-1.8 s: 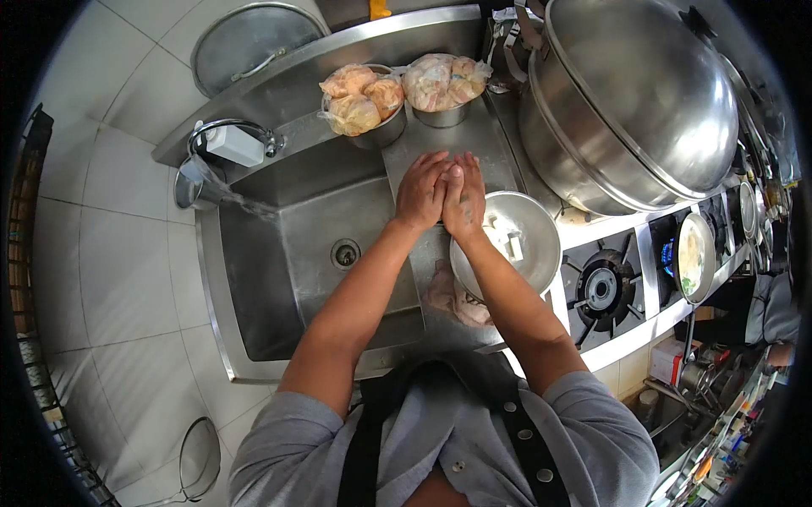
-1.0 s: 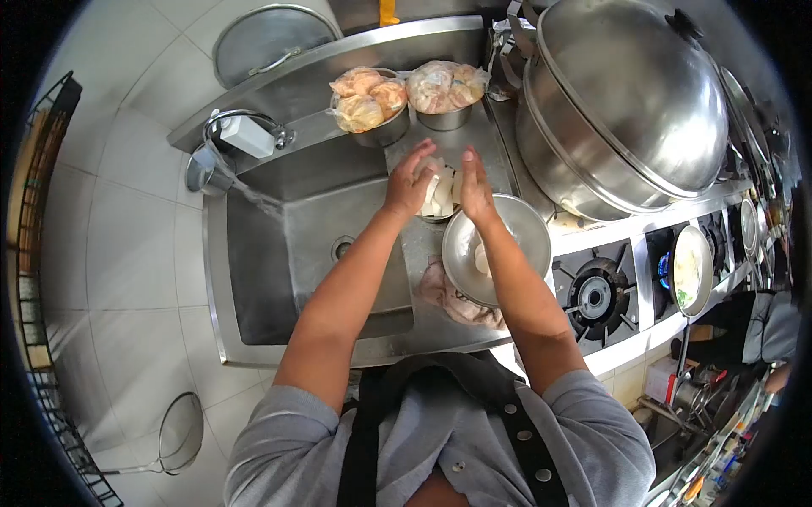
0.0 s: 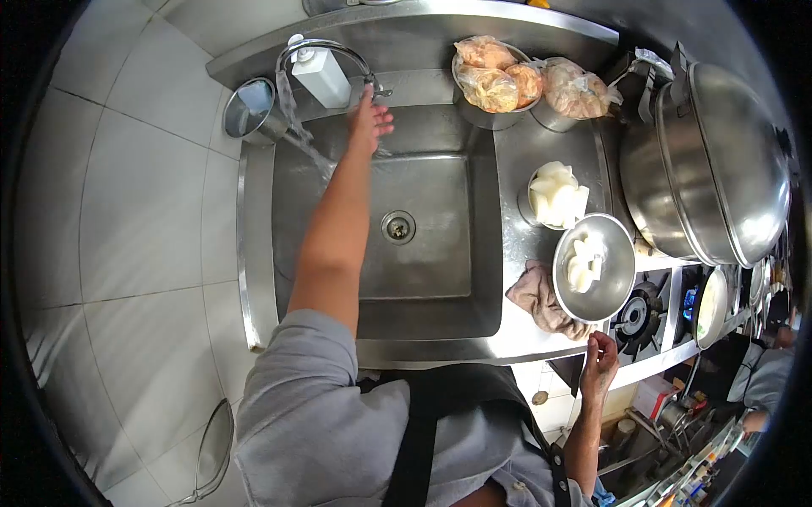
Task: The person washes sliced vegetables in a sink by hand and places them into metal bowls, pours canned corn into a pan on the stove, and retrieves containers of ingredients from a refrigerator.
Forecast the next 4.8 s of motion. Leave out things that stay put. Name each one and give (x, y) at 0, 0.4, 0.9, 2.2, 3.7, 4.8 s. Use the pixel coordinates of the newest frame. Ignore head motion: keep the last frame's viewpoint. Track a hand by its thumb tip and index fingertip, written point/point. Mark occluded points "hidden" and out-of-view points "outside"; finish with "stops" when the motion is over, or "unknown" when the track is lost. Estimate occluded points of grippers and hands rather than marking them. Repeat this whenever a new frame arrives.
steel cup of sliced white vegetables: (554, 196) (554, 196) (554, 196) (544, 209) (681, 461) hidden
left hand: (372, 91)/(379, 101) (377, 110)/(365, 100) (440, 138)/(433, 129) (521, 217)/(511, 217) (691, 452)/(690, 454) (698, 496)/(696, 496)
right hand: (595, 340)/(596, 336) (587, 354)/(590, 350) (585, 371)/(589, 369) (636, 418)/(635, 417) (600, 496)/(596, 495) outside

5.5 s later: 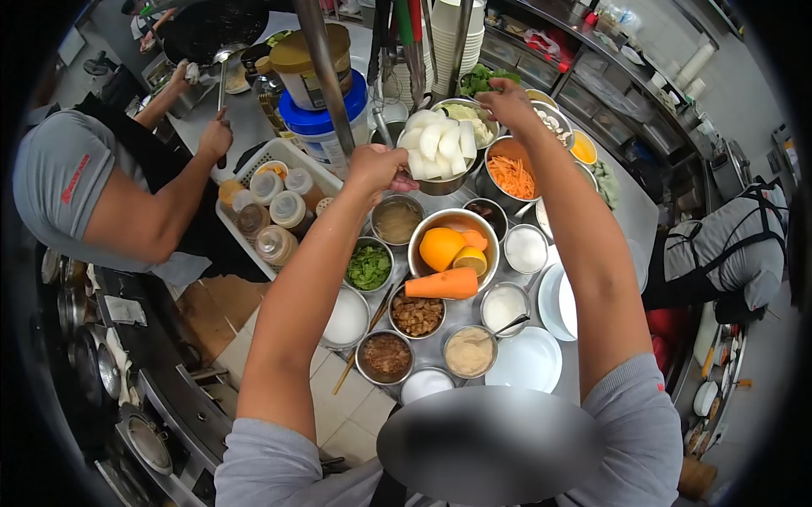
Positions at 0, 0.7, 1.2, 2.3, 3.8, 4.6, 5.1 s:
steel cup of sliced white vegetables: (436, 151) (459, 176) (443, 180) (700, 483) hidden hidden hidden
left hand: (406, 156)/(408, 161) (417, 169)/(416, 176) (394, 163)/(390, 170) (690, 468)/(690, 462) (724, 326)/(724, 325) (729, 332)/(730, 330) (733, 333)/(733, 332)
right hand: (476, 97)/(489, 85) (677, 363)/(687, 349) (639, 460)/(647, 454) outside (642, 473)/(635, 477) (617, 493)/(610, 496) (601, 499)/(593, 503)

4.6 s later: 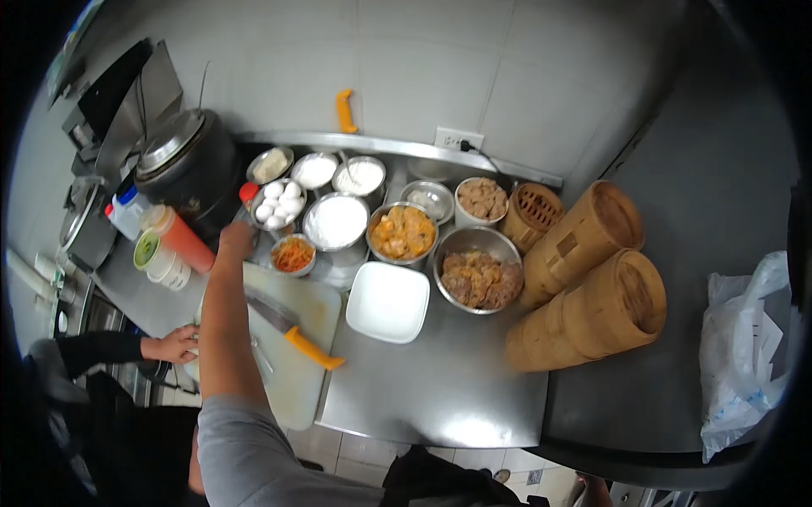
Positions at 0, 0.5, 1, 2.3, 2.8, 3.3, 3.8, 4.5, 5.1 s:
large steel mixing bowl: hidden hidden hidden hidden (725, 407) (725, 430) hidden hidden hidden
small steel bowl: (244, 238) (240, 237) (232, 230) hidden outside (681, 497) outside hidden outside
round white vegetable slices: hidden hidden hidden hidden (723, 408) (725, 430) hidden hidden outside
left hand: (249, 246)/(245, 239) (245, 247)/(244, 243) (214, 221)/(212, 222) (713, 479)/(706, 481) (718, 399)/(712, 403) (719, 417)/(718, 415) unknown
right hand: (569, 451)/(572, 451) (574, 464)/(576, 465) (576, 456)/(578, 454) (686, 504)/(681, 494) outside (668, 506)/(665, 506) outside unknown

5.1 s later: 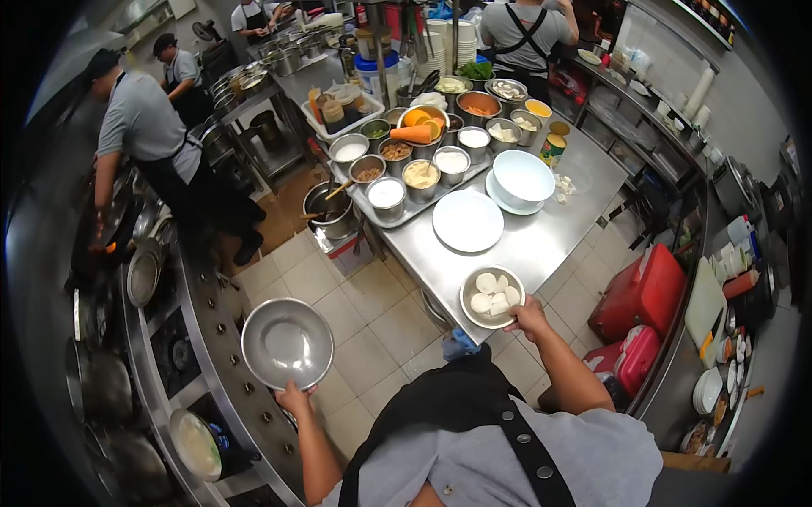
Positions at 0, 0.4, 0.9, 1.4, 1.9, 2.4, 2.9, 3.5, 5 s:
large steel mixing bowl: (287, 343) (310, 333) (337, 374) (354, 401) (374, 425) (395, 450) (382, 273) (645, 245) hidden
small steel bowl: (491, 297) (516, 214) (503, 127) (505, 123) (405, 85) (390, 107) stops
round white vegetable slices: (494, 295) (521, 203) (507, 124) (507, 122) (408, 85) (390, 108) stops
left hand: (290, 380)/(284, 375) (325, 372)/(317, 369) (368, 406)/(360, 405) (388, 429)/(379, 430) (414, 449)/(405, 452) (438, 466)/(427, 470) (392, 338)/(365, 334) (413, 326)/(413, 329) (499, 443)/(488, 441)
right hand: (510, 311)/(509, 299) (544, 209)/(537, 204) (519, 132)/(517, 130) (523, 130)/(520, 126) (428, 79)/(425, 78) (408, 88)/(407, 87) (478, 164)/(458, 154) (645, 275)/(641, 273) (572, 213)/(570, 214)

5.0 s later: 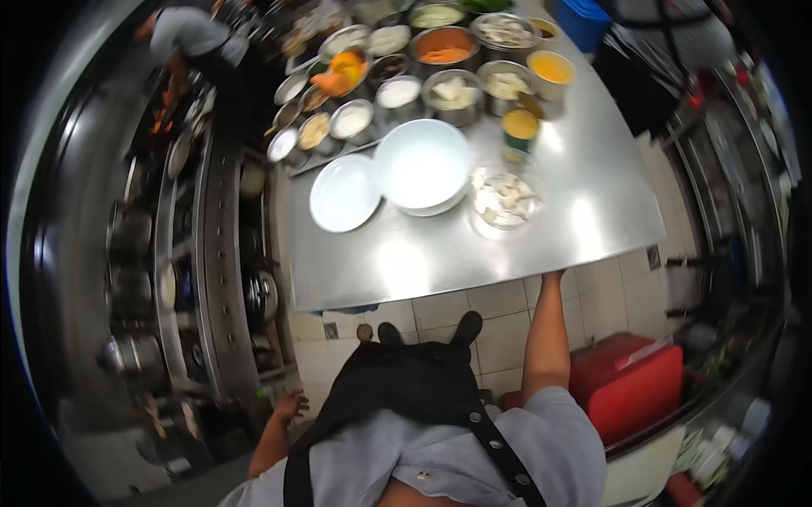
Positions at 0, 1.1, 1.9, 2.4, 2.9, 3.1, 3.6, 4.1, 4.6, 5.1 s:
green and yellow corn can: (518, 136) (518, 136) (518, 136) (512, 134) (370, 68) (239, 125) (250, 209) (274, 221) (236, 212) (177, 247)
silver frying pan with black handle: hidden hidden hidden hidden hidden hidden (248, 275) (262, 285) (257, 228) (204, 261)
left hand: (300, 397)/(301, 390) (276, 410)/(281, 414) (262, 385)/(267, 388) (252, 363)/(255, 363) (243, 297)/(245, 298) (248, 272)/(249, 273) (262, 259)/(263, 265) (268, 267)/(268, 271) (259, 271)/(259, 273) (206, 326)/(206, 327)
right hand: (554, 239)/(556, 237) (275, 308)/(281, 306) (522, 134)/(573, 123) (517, 120)/(555, 129) (387, 46)/(433, 20) (246, 109)/(264, 74) (256, 218)/(262, 199) (278, 230)/(283, 213) (246, 220)/(247, 202) (187, 250)/(186, 228)

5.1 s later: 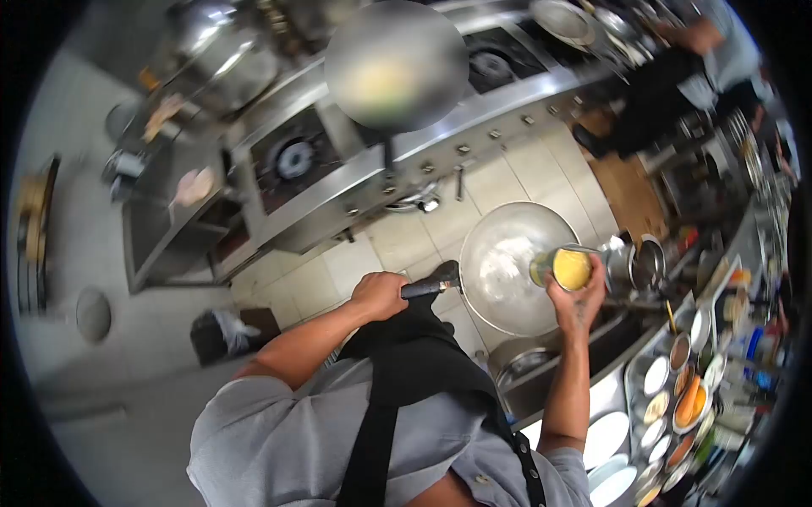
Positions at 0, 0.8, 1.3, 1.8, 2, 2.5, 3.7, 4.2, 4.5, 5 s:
green and yellow corn can: (562, 269) (251, 180) (211, 141) (225, 151) (247, 150) (238, 136) (183, 224) (166, 337) hidden hidden
silver frying pan with black handle: (518, 269) (259, 160) (260, 147) (247, 143) (247, 143) (273, 141) (274, 147) stops
grey refrigerator door: (127, 425) (127, 425) (127, 425) (127, 425) (127, 425) (127, 425) (127, 425) (127, 425) (156, 475) (171, 495)
left hand: (402, 302)/(398, 296) (249, 256)/(247, 255) (255, 219)/(248, 220) (210, 161)/(227, 153) (232, 148)/(239, 156) (238, 131)/(228, 137) (179, 236)/(184, 221) (197, 295)/(207, 291) (233, 348)/(225, 352) (237, 340)/(235, 345)
right hand: (551, 276)/(585, 252) (258, 190)/(274, 139) (216, 151)/(226, 117) (221, 153)/(242, 113) (263, 162)/(290, 139) (296, 215)/(312, 208) (301, 212)/(317, 201) (252, 222)/(253, 199) (234, 259)/(225, 243) (217, 280)/(206, 264)

